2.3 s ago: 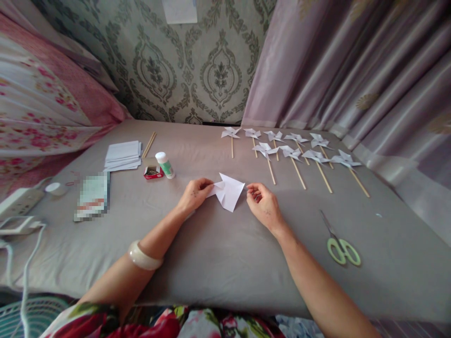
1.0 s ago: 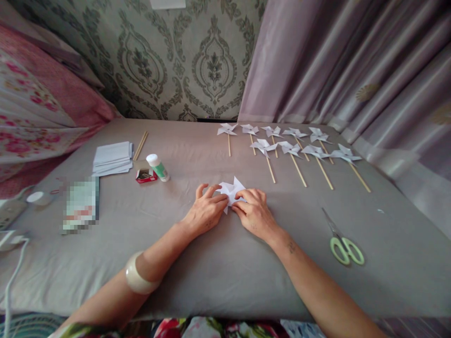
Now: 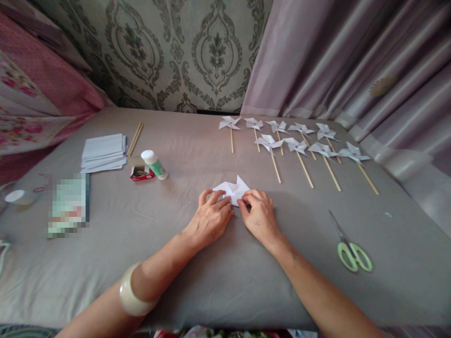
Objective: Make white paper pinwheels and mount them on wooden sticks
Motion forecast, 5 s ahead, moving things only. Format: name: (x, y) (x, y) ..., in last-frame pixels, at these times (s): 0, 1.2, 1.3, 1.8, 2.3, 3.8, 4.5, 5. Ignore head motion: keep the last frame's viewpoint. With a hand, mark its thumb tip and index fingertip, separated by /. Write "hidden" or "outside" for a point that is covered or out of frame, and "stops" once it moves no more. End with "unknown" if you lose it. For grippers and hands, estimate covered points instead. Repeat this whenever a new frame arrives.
right hand: (240, 201)/(240, 205) (239, 197)/(238, 201) (239, 197)/(238, 202) (239, 197)/(238, 202) (239, 198)/(239, 202) (243, 202)/(235, 199) (238, 201)/(231, 202) (248, 197)/(236, 193)

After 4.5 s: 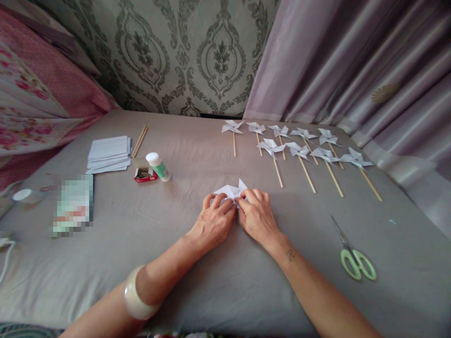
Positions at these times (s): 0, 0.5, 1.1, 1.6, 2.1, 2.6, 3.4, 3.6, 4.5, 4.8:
left hand: (232, 214)/(238, 210) (232, 214)/(237, 208) (232, 213)/(236, 210) (224, 201)/(225, 203) (231, 207)/(222, 206) (220, 196)/(219, 198) (215, 185)/(220, 185) (216, 185)/(221, 185) (226, 213)/(230, 215) (227, 214)/(230, 216)
right hand: (241, 205)/(233, 205) (251, 201)/(238, 196) (243, 207)/(233, 202) (250, 202)/(237, 196) (267, 195)/(257, 184) (263, 198)/(255, 186) (247, 208)/(237, 201) (241, 210)/(237, 211) (237, 210)/(236, 213) (237, 205)/(236, 208)

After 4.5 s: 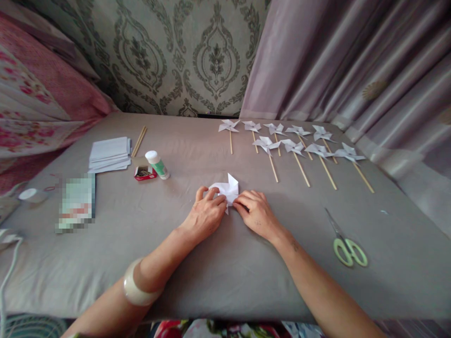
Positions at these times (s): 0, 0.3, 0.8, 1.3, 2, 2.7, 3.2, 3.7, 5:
right hand: (234, 204)/(233, 208) (234, 200)/(233, 203) (234, 196)/(232, 199) (234, 196)/(233, 197) (234, 196)/(233, 196) (233, 194)/(232, 196) (234, 196)/(232, 196) (236, 196)/(229, 194) (233, 199)/(225, 195)

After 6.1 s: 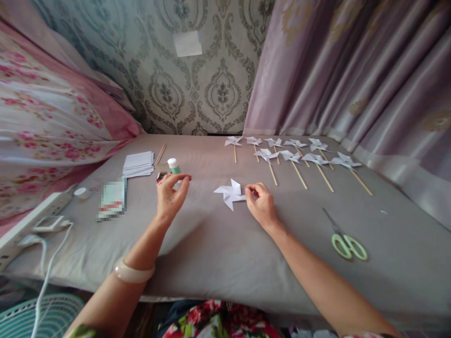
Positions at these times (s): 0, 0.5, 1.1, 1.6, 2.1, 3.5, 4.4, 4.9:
small metal pin: hidden hidden hidden hidden hidden hidden (195, 187) (226, 208)
left hand: (187, 178)/(191, 179) (143, 172)/(146, 173) (161, 179)/(166, 178) (162, 180)/(166, 182) (159, 180)/(167, 180) (160, 179)/(163, 180) (196, 188)/(193, 189) (228, 209)/(222, 210)
right hand: (248, 189)/(245, 192) (245, 193)/(251, 207) (239, 195)/(249, 208) (238, 195)/(247, 208) (238, 196)/(246, 209) (237, 197)/(244, 209) (236, 197)/(234, 198) (232, 211)/(226, 212)

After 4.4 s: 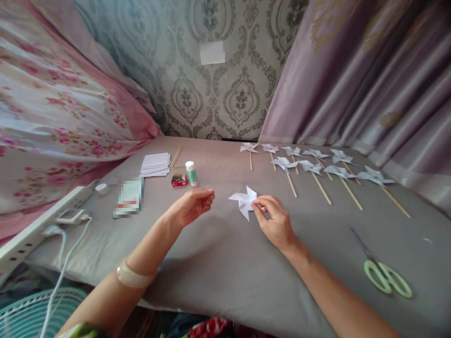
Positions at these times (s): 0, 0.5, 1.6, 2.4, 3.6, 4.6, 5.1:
white paper pinwheel: (246, 202) (246, 202) (249, 202) (256, 194) (265, 193) stops
small metal pin: (213, 192) (243, 217) (265, 197) (269, 194) (267, 197) stops
left hand: (214, 192)/(211, 193) (245, 218)/(239, 218) (237, 196)/(242, 195) (251, 183)/(245, 183) (256, 187)/(261, 189) (264, 196)/(265, 196) (265, 198)/(265, 197)
right hand: (255, 206)/(253, 207) (250, 221)/(243, 221) (266, 197)/(265, 197) (274, 197)/(271, 197) stops

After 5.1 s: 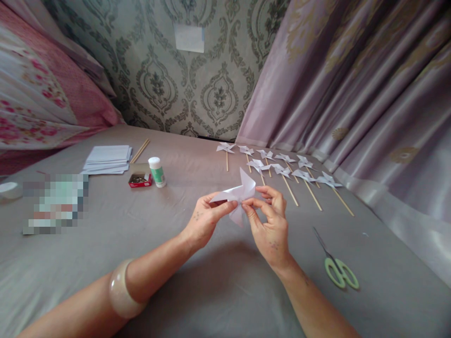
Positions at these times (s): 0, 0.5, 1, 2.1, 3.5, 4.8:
white paper pinwheel: (239, 196) (240, 196) (238, 197) (235, 205) (233, 209) (233, 211)
left hand: (240, 204)/(240, 202) (244, 208)/(242, 203) (244, 207)/(242, 203) (238, 207)/(239, 203) (236, 210)/(234, 209) (236, 210)/(233, 212)
right hand: (246, 205)/(243, 205) (243, 205)/(242, 206) (242, 205)/(244, 205) (236, 206)/(235, 204) (233, 208)/(232, 208) (233, 209)/(233, 212)

